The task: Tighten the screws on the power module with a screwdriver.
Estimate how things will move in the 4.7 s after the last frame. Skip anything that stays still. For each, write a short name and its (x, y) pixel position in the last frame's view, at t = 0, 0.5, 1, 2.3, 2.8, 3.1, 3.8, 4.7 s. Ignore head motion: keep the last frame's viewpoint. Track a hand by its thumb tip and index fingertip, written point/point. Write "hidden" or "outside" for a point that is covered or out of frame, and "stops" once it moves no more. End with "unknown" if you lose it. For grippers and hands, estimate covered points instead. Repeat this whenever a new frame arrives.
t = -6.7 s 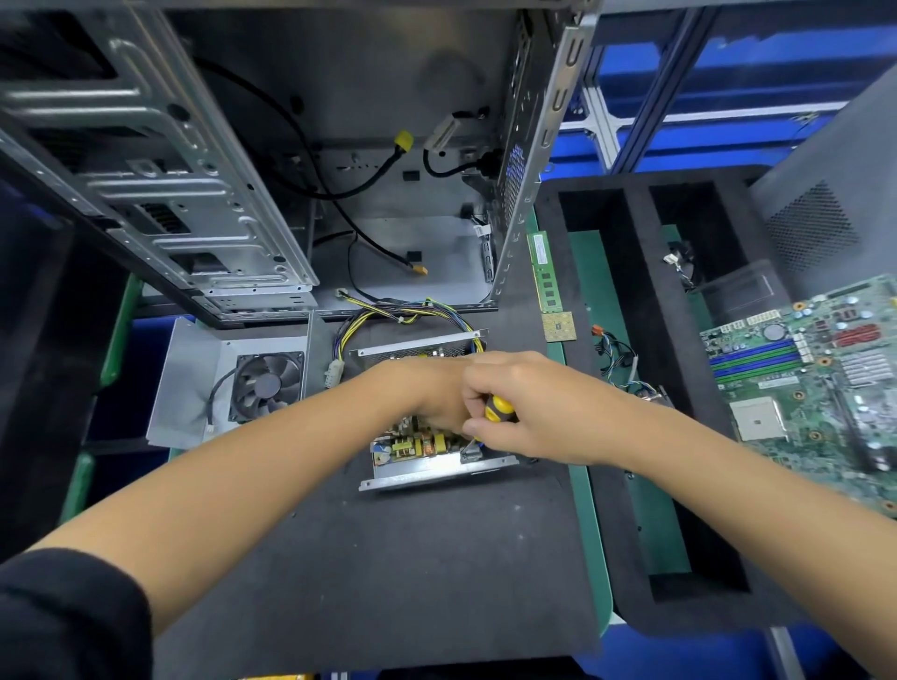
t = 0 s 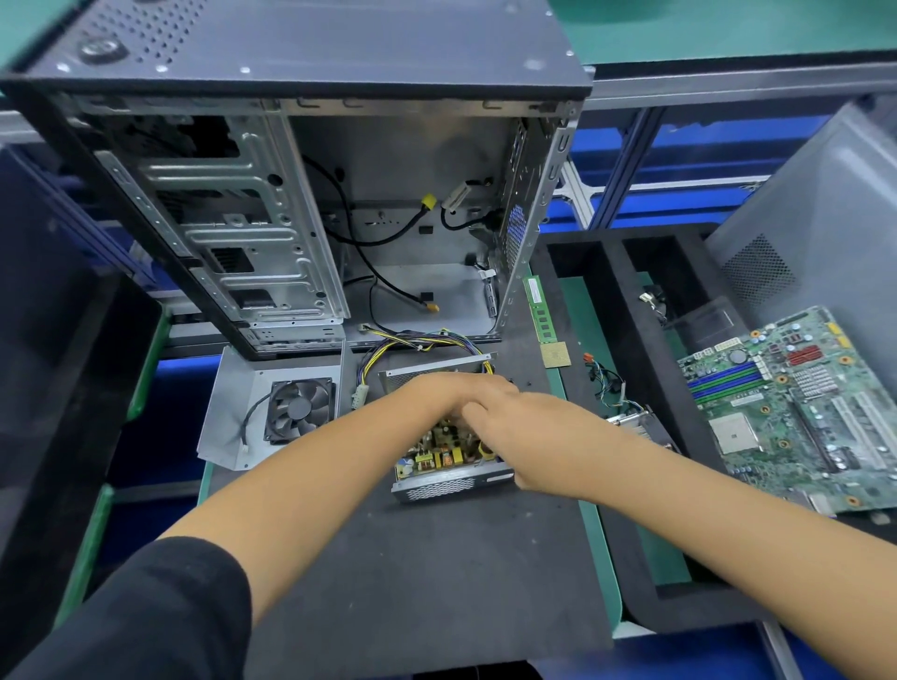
yellow and black screwdriver: hidden (484, 442) (490, 409) (521, 352) (515, 365) (515, 318) (465, 328) (377, 341)
open power supply module: hidden hidden (451, 433) (454, 449) stops

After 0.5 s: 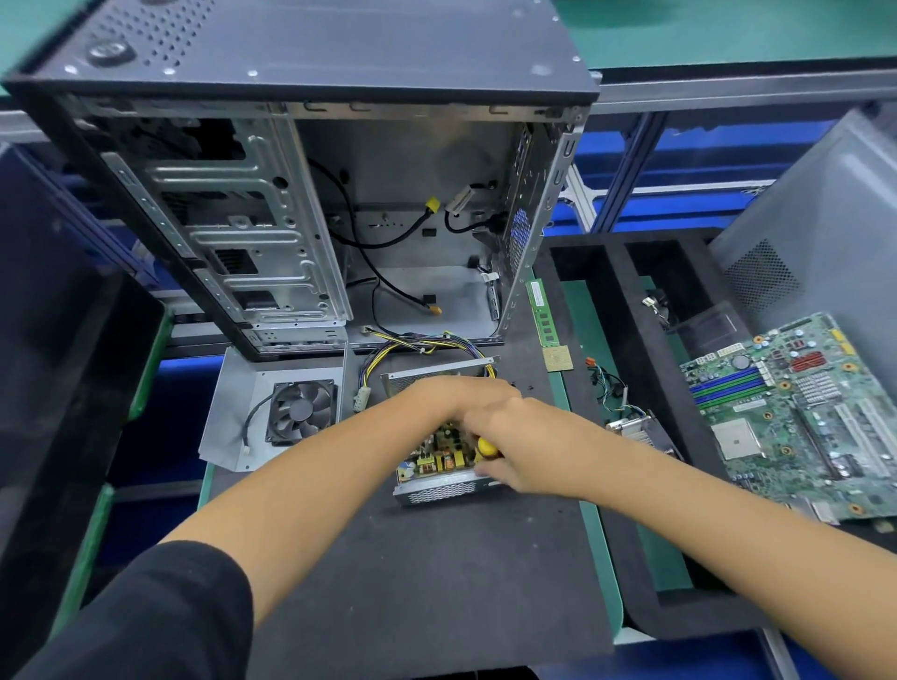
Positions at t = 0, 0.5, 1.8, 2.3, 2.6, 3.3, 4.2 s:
yellow and black screwdriver: (486, 446) (493, 413) (524, 355) (517, 368) (518, 322) (469, 332) (381, 345)
open power supply module: hidden (453, 436) (455, 453) stops
right hand: (468, 454)/(475, 432) (473, 426)/(498, 421) (542, 369)/(539, 368) (533, 381)/(533, 377) (516, 333)/(518, 338) (408, 320)/(419, 333) (350, 307)/(389, 315)

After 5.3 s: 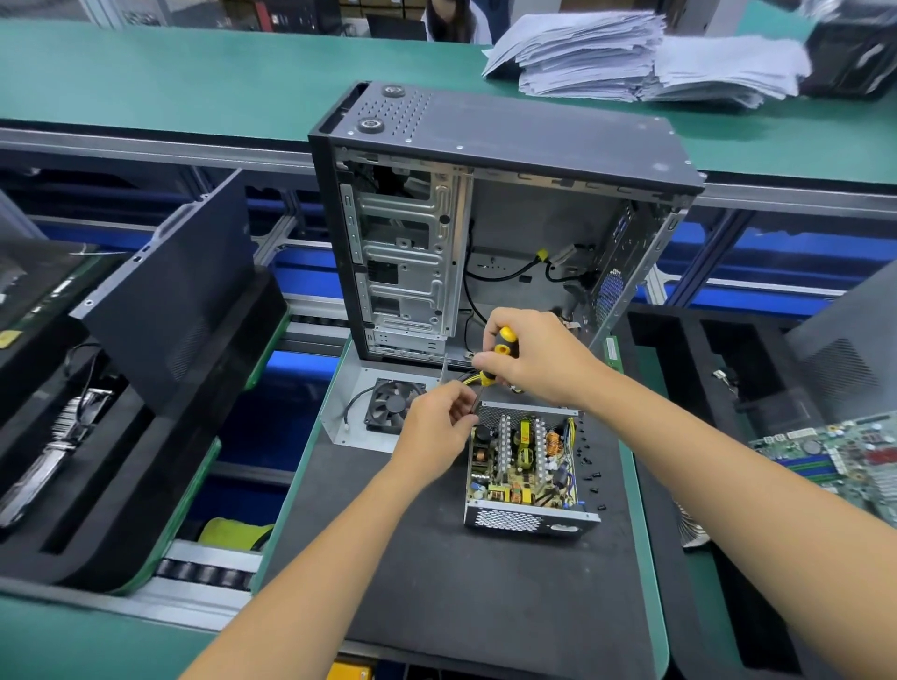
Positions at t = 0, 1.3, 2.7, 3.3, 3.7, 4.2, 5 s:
yellow and black screwdriver: (492, 367) (489, 378) (472, 400) (475, 402) (476, 407) stops
left hand: (474, 415)/(474, 403) (463, 411)/(473, 395) (450, 408)/(454, 416) (451, 406)/(450, 410) (456, 403)/(450, 411) (474, 491)/(440, 476) (489, 487)/(458, 473)
right hand: (471, 355)/(489, 351) (467, 384)/(479, 380) (482, 394)/(468, 385) (488, 389)/(481, 386) (487, 404)/(473, 392) (487, 398)/(477, 390) (454, 383)/(483, 388)

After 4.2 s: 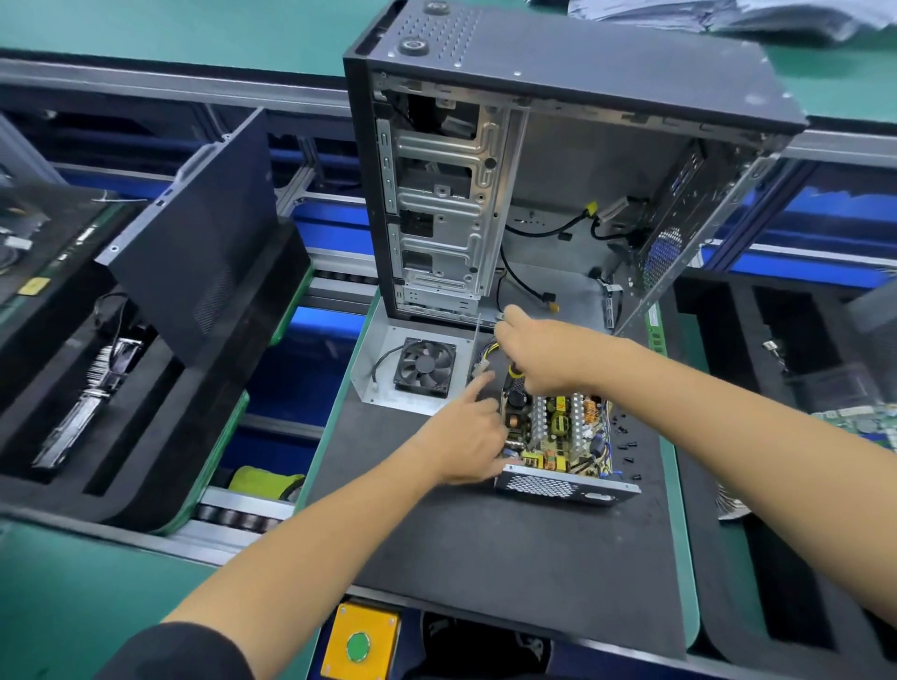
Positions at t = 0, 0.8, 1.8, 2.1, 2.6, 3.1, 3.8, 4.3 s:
yellow and black screwdriver: (514, 372) (511, 373) (519, 360) (520, 363) (521, 358) (518, 361) (530, 337) (540, 337)
left hand: (507, 455)/(472, 438) (521, 452)/(489, 437) (509, 436)/(495, 430) (509, 437)/(496, 428) (513, 438)/(495, 424) (520, 437)/(496, 416) (506, 393)/(496, 389) (507, 386)/(510, 388)
right hand: (526, 362)/(516, 353) (492, 345)/(523, 351) (535, 350)/(524, 348) (506, 332)/(534, 346) (521, 339)/(528, 341) (515, 342)/(524, 347) (534, 310)/(531, 317) (546, 307)/(544, 315)

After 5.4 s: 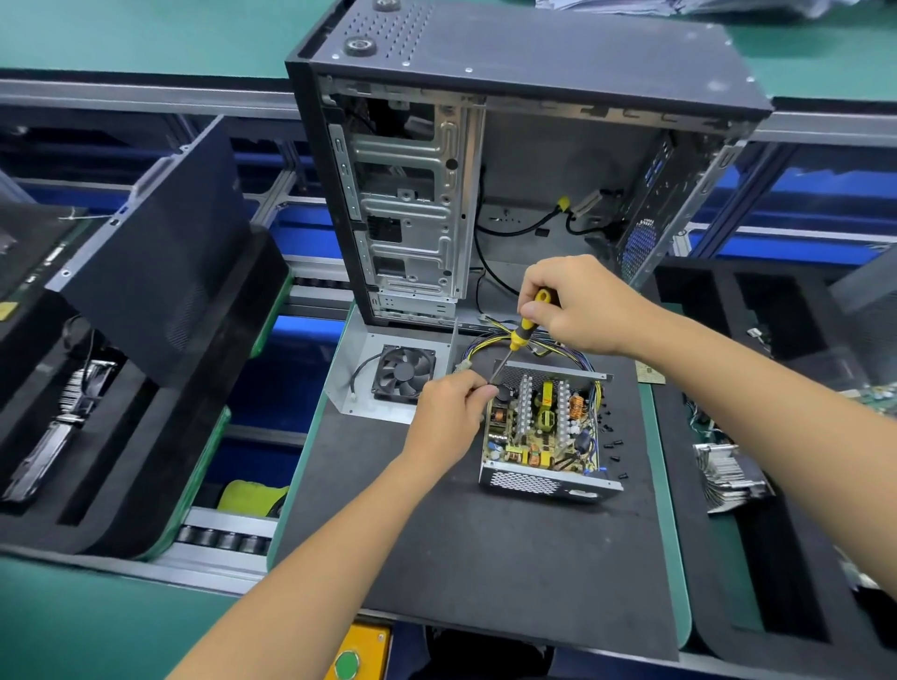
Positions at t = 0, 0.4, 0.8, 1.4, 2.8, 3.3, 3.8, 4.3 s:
yellow and black screwdriver: (520, 336) (521, 333) (520, 337) (503, 341) (501, 345) stops
left hand: (489, 383)/(487, 393) (498, 379)/(493, 380) (494, 453)/(485, 420) (510, 450)/(489, 397) (510, 436)/(494, 415) stops
right hand: (523, 303)/(526, 313) (518, 298)/(527, 310) (514, 310)/(520, 318) (494, 322)/(501, 324) (491, 328)/(500, 329) (486, 330)/(504, 329) (517, 338)/(502, 341) (520, 342)/(501, 333)

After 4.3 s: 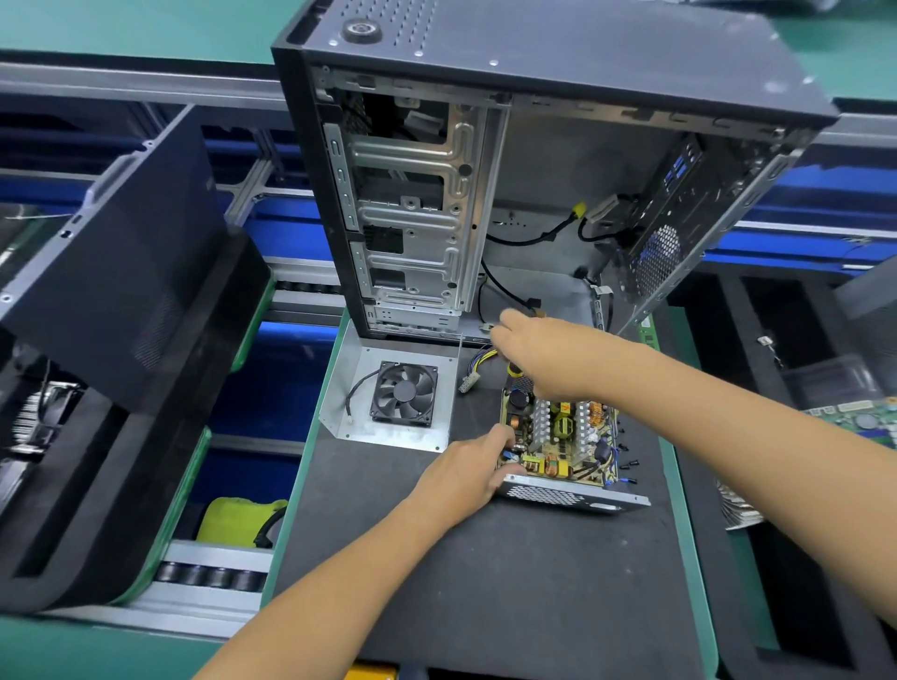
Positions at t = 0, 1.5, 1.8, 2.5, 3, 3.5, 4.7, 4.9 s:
right hand: (537, 363)/(516, 354) (535, 363)/(513, 365) (536, 352)/(516, 355) (537, 358)/(516, 360) (530, 360)/(514, 359) (495, 354)/(515, 343) (514, 347)/(528, 356) (510, 359)/(516, 349)

